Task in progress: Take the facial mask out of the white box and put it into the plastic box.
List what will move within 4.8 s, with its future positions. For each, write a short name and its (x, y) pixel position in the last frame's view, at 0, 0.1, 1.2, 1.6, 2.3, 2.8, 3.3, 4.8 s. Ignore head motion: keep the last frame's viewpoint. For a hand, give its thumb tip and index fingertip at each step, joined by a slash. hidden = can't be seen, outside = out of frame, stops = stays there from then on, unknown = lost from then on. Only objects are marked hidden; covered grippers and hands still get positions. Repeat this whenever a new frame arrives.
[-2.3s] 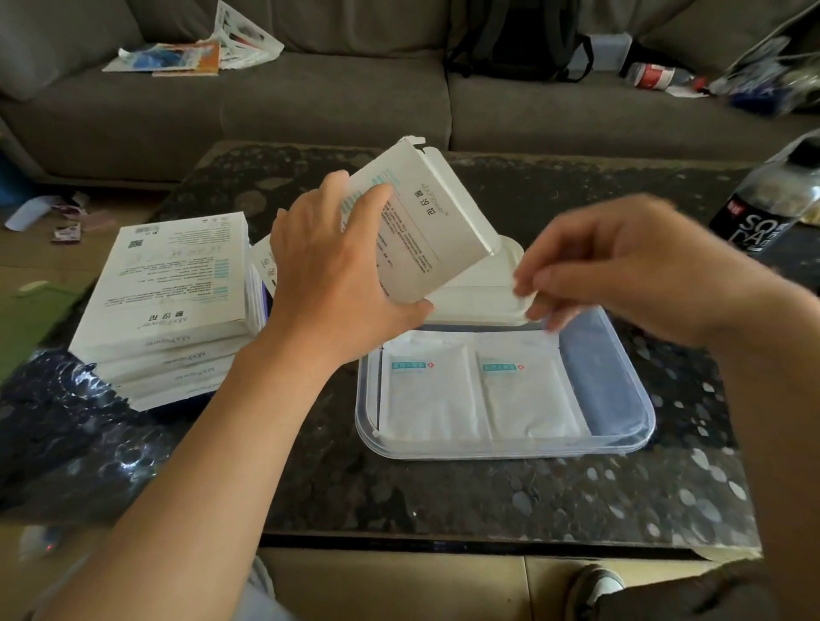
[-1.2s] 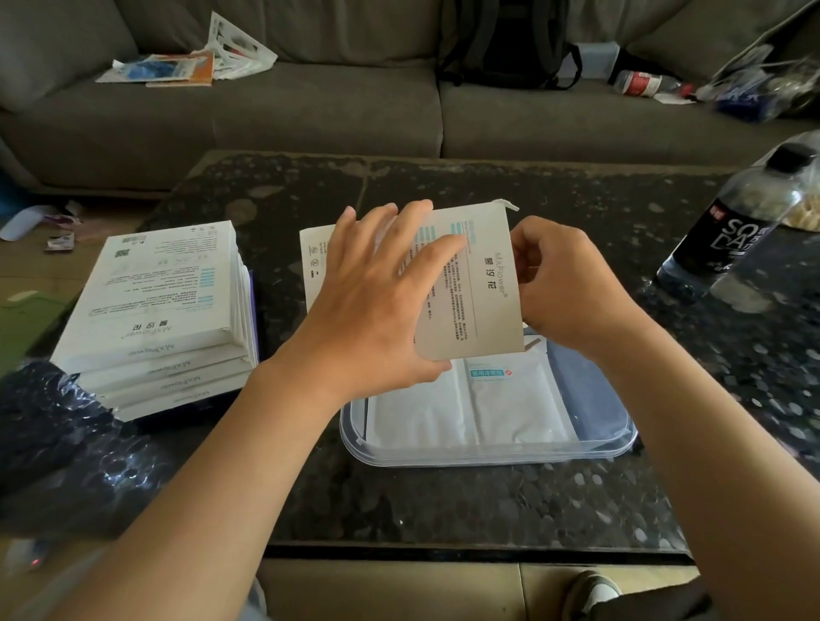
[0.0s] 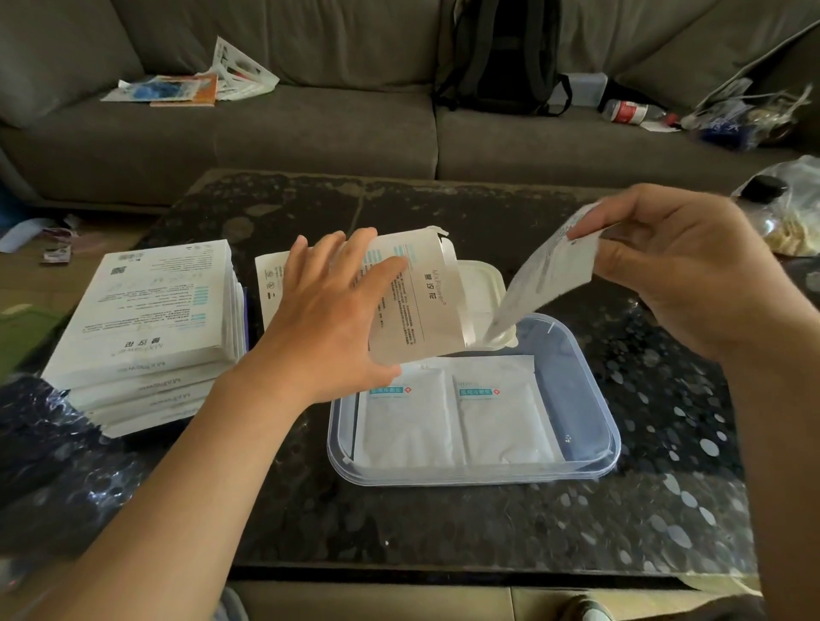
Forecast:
white cardboard mask box: (365, 297) (367, 296) (358, 288) (363, 291) (364, 294) (367, 298) (367, 299) (538, 291)
white facial mask sachet: (548, 271) (553, 291) (507, 391) (505, 408) stops
left hand: (401, 371)/(402, 262) (402, 370)/(401, 259) (400, 360)/(385, 253) (408, 363)/(392, 256) (410, 366)/(392, 259) (413, 372)/(397, 265) (413, 372)/(399, 265) (539, 372)/(566, 262)
right hand: (588, 253)/(573, 244) (583, 243)/(576, 233) (536, 356)/(532, 328) (482, 399)/(475, 345) (468, 465)/(463, 374) (465, 465)/(479, 392) (469, 463)/(460, 367) (643, 319)/(636, 305)

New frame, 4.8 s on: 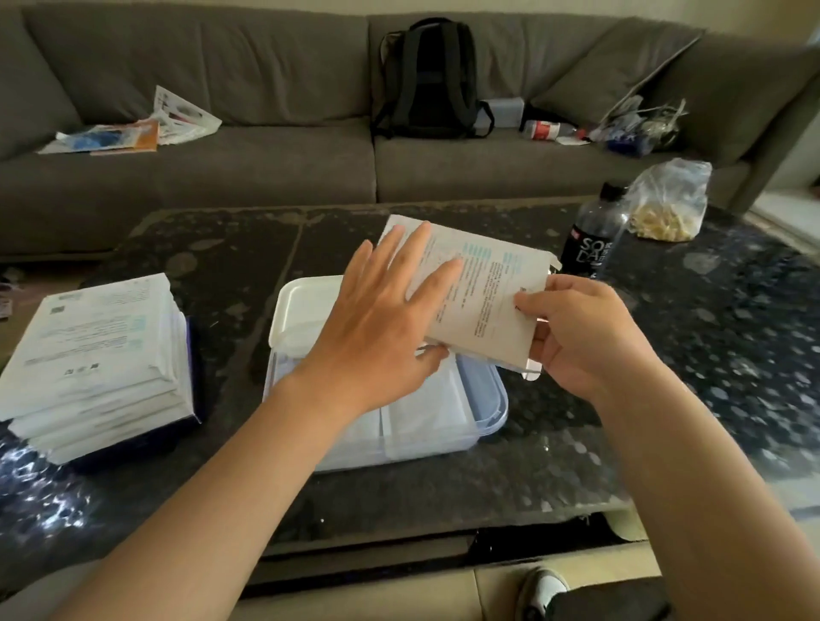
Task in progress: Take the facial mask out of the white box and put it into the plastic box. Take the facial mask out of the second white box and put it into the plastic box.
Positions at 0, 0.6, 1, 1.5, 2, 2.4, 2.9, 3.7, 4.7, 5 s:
white cardboard mask box: (464, 292) (602, 362) (598, 375) (577, 369) stops
white cardboard mask box: (90, 341) (90, 341) (90, 341) (90, 341) (90, 341) (83, 338) (99, 324) (296, 291) (282, 276) (287, 289)
left hand: (440, 353)/(446, 260) (599, 369)/(598, 346) (575, 367)/(573, 348) (447, 333)/(448, 302) (103, 317)/(104, 298) (69, 351)/(62, 331) (72, 337)/(35, 302) (312, 312)/(309, 269) (316, 317)/(289, 274) (285, 290)/(281, 261)
right hand: (514, 300)/(508, 289) (634, 396)/(638, 378) (635, 389)/(652, 410) (487, 308)/(494, 338) (230, 341)/(230, 346) (151, 347)/(148, 343) (166, 341)/(167, 345) (368, 281)/(357, 260) (345, 301)/(351, 327) (360, 309)/(359, 334)

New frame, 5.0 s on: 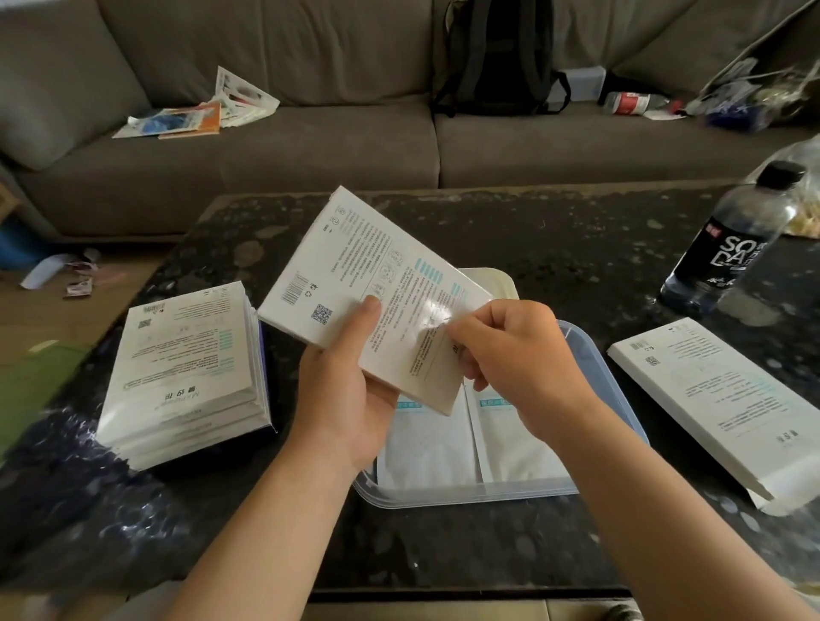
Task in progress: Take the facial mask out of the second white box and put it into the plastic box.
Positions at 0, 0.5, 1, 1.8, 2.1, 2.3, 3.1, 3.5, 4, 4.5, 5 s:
white cardboard mask box: (377, 297) (359, 295) (354, 295) (379, 300) (378, 308) (379, 307) (385, 298) (388, 296) (378, 289) (387, 293) (385, 295)
left hand: (382, 301)/(371, 264) (346, 293)/(350, 266) (335, 291)/(341, 266) (350, 293)/(359, 268) (336, 292)/(361, 283) (336, 292)/(361, 283) (369, 296)/(383, 275) (367, 294)/(384, 271) (366, 293)/(377, 264) (377, 299)/(381, 267) (370, 297)/(381, 266)
right hand: (456, 321)/(453, 349) (492, 304)/(475, 310) (511, 272)/(497, 307) (482, 303)/(469, 300) (482, 309)/(470, 277) (466, 308)/(486, 305) (470, 310)/(453, 299) (458, 312)/(467, 295) (473, 309)/(444, 307) (470, 329)/(435, 312) (466, 323)/(480, 338)

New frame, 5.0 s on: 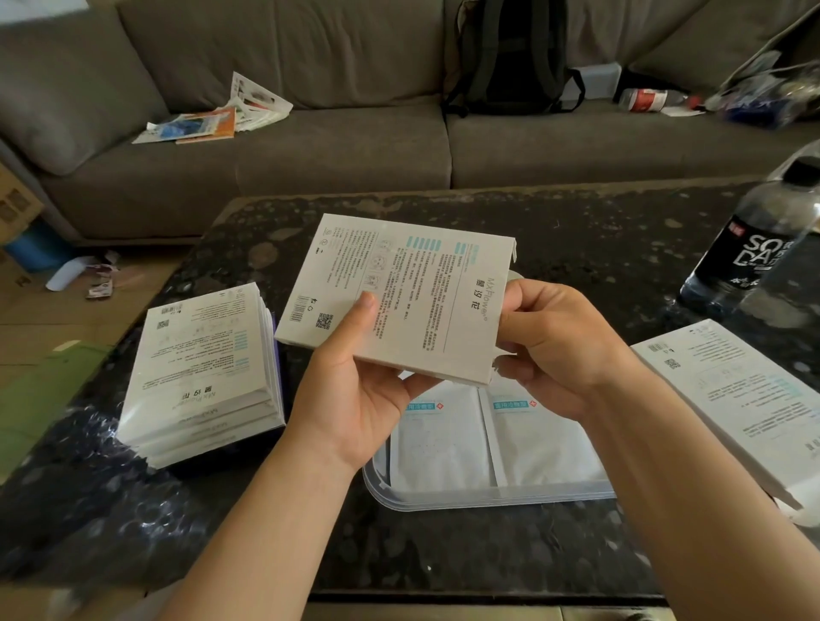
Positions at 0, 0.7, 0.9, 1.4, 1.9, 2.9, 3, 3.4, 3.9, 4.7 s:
white cardboard mask box: (398, 296) (379, 288) (378, 288) (383, 291) (368, 287) (378, 282) (372, 279) (348, 265) (298, 246) (317, 255)
white facial mask sachet: hidden (495, 301) (495, 301) (504, 307) (510, 282) (499, 261) (485, 250) (425, 203) (484, 108) (451, 398)
left hand: (383, 298)/(394, 267) (362, 293)/(372, 265) (365, 296)/(372, 266) (370, 296)/(377, 267) (351, 291)/(368, 271) (354, 288)/(375, 268) (345, 286)/(373, 267) (316, 274)/(357, 254) (262, 264)/(299, 241) (287, 276)/(317, 264)
right hand: (480, 324)/(495, 340) (488, 305)/(517, 322) (486, 312)/(486, 310) (476, 308)/(506, 314) (504, 279)/(526, 291) (500, 232)/(511, 256) (486, 224)/(498, 248) (444, 175)/(468, 189) (551, 18)/outside (469, 334)/(482, 363)

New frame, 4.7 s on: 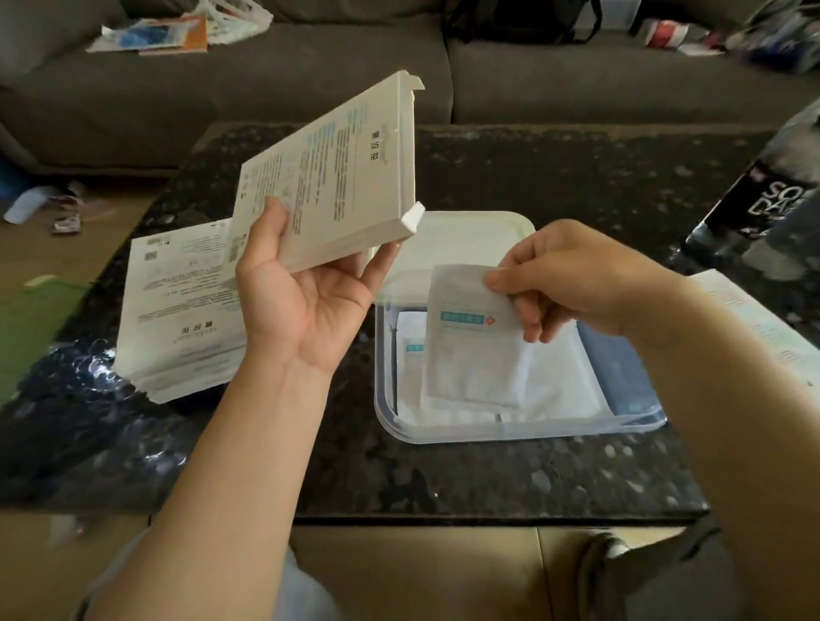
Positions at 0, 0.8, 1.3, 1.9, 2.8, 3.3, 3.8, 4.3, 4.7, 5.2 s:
white cardboard mask box: (327, 182) (330, 182) (333, 183) (338, 186) (393, 212) (401, 218) (408, 221) (373, 208) (393, 215) (377, 201)
white facial mask sachet: (477, 335) (464, 367) (448, 367) (444, 368) (453, 372) stops
white facial mask sachet: hidden hidden hidden hidden hidden hidden hidden (528, 185) (530, 190) (542, 102)
left hand: (296, 202)/(325, 192) (300, 204)/(328, 190) (302, 204)/(333, 192) (304, 205)/(335, 194) (368, 205)/(394, 182) (387, 217)/(405, 193) (381, 215)/(403, 192) (352, 210)/(373, 191) (369, 216)/(390, 196) (341, 206)/(386, 189)
right hand: (486, 275)/(497, 305) (476, 404)/(450, 333) (456, 403)/(436, 331) (437, 412)/(407, 342) (485, 221)/(465, 206) (479, 223)/(450, 206) (479, 233)/(474, 242) (532, 184)/(550, 205) (503, 182)/(531, 214) (568, 65)/(570, 124)

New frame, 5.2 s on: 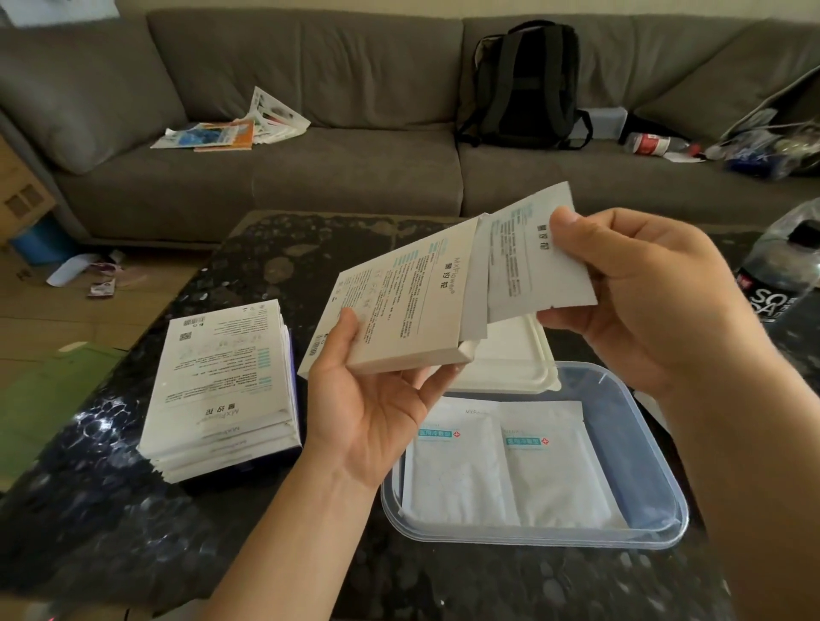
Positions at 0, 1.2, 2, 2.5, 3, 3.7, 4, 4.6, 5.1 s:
white cardboard mask box: (395, 302) (403, 302) (414, 308) (416, 310) (415, 310) (424, 319) (436, 319) (449, 318) (401, 309)
white facial mask sachet: (536, 256) (590, 473) (545, 461) (552, 465) (551, 462) (570, 478) stops
left hand: (363, 307)/(403, 291) (379, 311)/(397, 297) (386, 317)/(406, 302) (390, 316)/(409, 302) (389, 316)/(408, 304) (405, 317)/(423, 297) (422, 323)/(436, 294) (429, 328)/(445, 295) (387, 314)/(402, 292)
right hand: (557, 214)/(562, 258) (611, 374)/(602, 408) (517, 500)/(501, 420) (525, 510)/(508, 425) (524, 518)/(501, 425) (539, 340)/(516, 342) (534, 343)/(505, 350) (524, 360)/(498, 358) (555, 314)/(545, 335)

